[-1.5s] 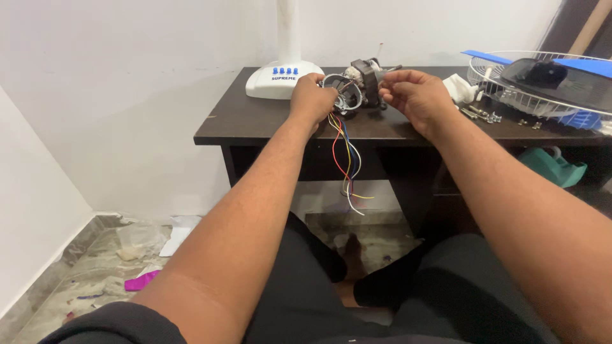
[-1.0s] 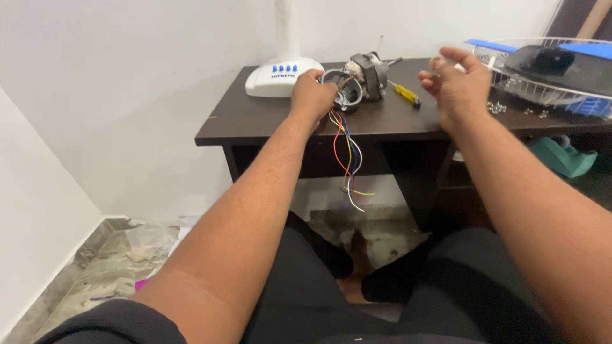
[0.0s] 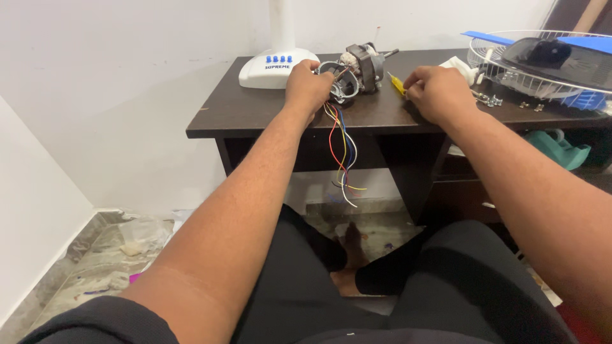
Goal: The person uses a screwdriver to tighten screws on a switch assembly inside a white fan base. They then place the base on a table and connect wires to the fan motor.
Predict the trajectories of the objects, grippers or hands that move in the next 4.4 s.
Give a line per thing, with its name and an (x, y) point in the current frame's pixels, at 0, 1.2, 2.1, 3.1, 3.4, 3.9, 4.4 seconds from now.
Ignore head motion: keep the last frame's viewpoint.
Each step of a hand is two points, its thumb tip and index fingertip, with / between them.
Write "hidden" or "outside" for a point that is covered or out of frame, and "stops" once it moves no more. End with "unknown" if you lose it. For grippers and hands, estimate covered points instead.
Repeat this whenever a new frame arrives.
small metal bearing ring: hidden (358, 61) (330, 81) (330, 87) stops
right hand: (411, 88)/(407, 87) (361, 60)/(356, 57) (333, 83)/(335, 81) (347, 71)/(350, 67) (367, 62)/(363, 57) (359, 72)/(357, 64) (349, 97)/(339, 90)

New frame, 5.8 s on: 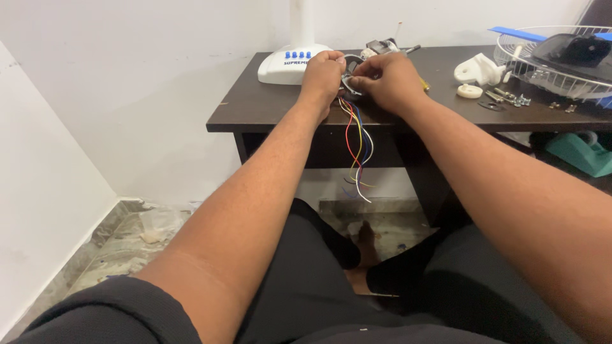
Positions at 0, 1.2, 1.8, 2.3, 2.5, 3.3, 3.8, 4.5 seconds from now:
left hand: (343, 60)/(347, 58) (344, 63)/(343, 75) (344, 70)/(344, 78) (342, 68)/(343, 78) (340, 69)/(343, 76) (354, 83)/(346, 79) (353, 77)/(347, 79) (353, 63)/(350, 76)
right hand: (353, 83)/(360, 76) (355, 84)/(354, 76) (352, 84)/(360, 78) (364, 64)/(371, 64) (430, 105)/(428, 89) (473, 238)/(492, 233) (479, 238)/(501, 239) (513, 97)/(495, 120)

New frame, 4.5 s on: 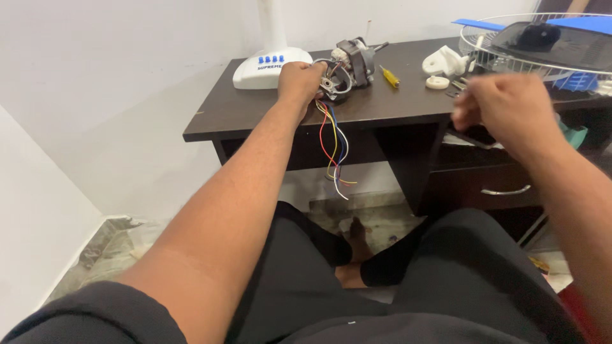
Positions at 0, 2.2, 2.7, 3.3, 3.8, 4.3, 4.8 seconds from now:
round metal motor end cover with wires: (333, 79) (320, 82) (327, 60) (324, 71) (327, 73) (327, 78) (322, 74)
thin black retaining plate: (459, 95) (459, 95) (459, 95) (451, 101) (444, 106) (326, 58) (325, 64)
small metal bearing ring: (328, 84) hidden (321, 66) (318, 76) (322, 79) (321, 81) hidden
left hand: (325, 65)/(324, 78) (311, 63)/(311, 71) (313, 50)/(312, 65) (312, 59)/(313, 71) (312, 61)/(310, 67) (313, 62)/(312, 70) (313, 59)/(304, 63)
right hand: (474, 86)/(461, 109) (320, 78)/(329, 79) (374, 39)/(376, 50) (430, 113)/(448, 95) (431, 115)/(430, 100) (327, 54)/(329, 50) (333, 64)/(333, 58)

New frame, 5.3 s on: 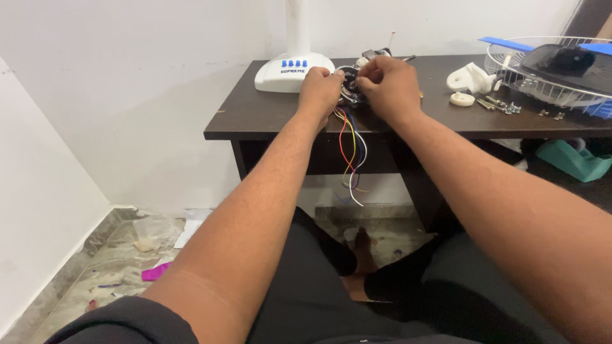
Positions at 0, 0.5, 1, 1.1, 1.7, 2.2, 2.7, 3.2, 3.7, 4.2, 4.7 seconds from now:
thin black retaining plate: (350, 80) (350, 82) (351, 84) (351, 84) (353, 82) (348, 91) (347, 92) (350, 89) (349, 92) stops
left hand: (342, 69)/(333, 73) (343, 71)/(334, 73) (343, 72)/(335, 74) (343, 72)/(336, 75) (344, 74)/(338, 79) (344, 75)/(339, 80) (344, 77)/(340, 89) (340, 85)/(338, 94) (345, 87)/(343, 94) (343, 84)/(344, 95) (351, 95)/(344, 88)
right hand: (359, 79)/(364, 74) (357, 86)/(362, 82) (363, 85)/(360, 80) (361, 88)/(362, 84) (362, 78)/(367, 75) (355, 88)/(361, 84) (352, 93)/(359, 86) (350, 96)/(358, 87) (356, 91)/(357, 85) (373, 79)/(364, 79) (376, 78)/(366, 80)

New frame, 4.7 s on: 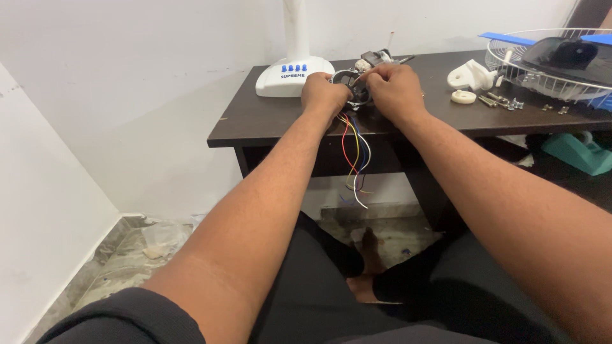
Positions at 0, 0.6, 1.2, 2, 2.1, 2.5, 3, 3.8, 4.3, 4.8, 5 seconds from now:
left hand: (350, 95)/(343, 89) (347, 91)/(341, 91) (348, 93)/(340, 83) (346, 90)/(343, 82) (347, 90)/(343, 82) (348, 91)/(341, 81) (348, 89)/(342, 78) stops
right hand: (374, 77)/(364, 79) (356, 96)/(354, 88) (352, 97)/(351, 84) (352, 96)/(352, 84) (352, 97)/(352, 84) (352, 98)/(354, 85) (385, 153)/(397, 113) (372, 181)/(397, 118) (326, 219)/(320, 171) (290, 278)/(305, 239) (295, 271)/(310, 238)

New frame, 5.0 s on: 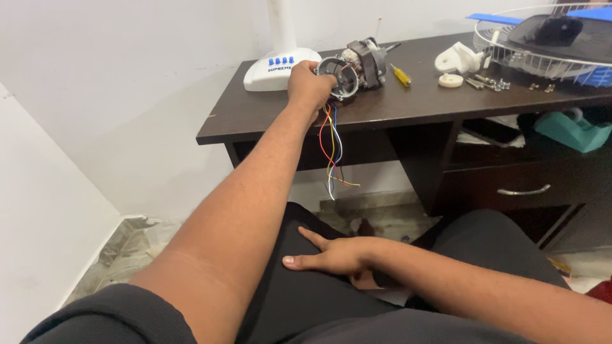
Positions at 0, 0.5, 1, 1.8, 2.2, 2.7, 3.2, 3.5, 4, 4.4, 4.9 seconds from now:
right hand: (288, 263)/(304, 231) (304, 252)/(297, 235) (309, 240)/(314, 240) (432, 102)/(440, 75) (427, 90)/(424, 88) (431, 94)/(421, 94) (428, 97)/(422, 90) (421, 118)/(424, 96) (452, 135)/(467, 102) (540, 96)/(559, 89) (509, 80)/(510, 69)

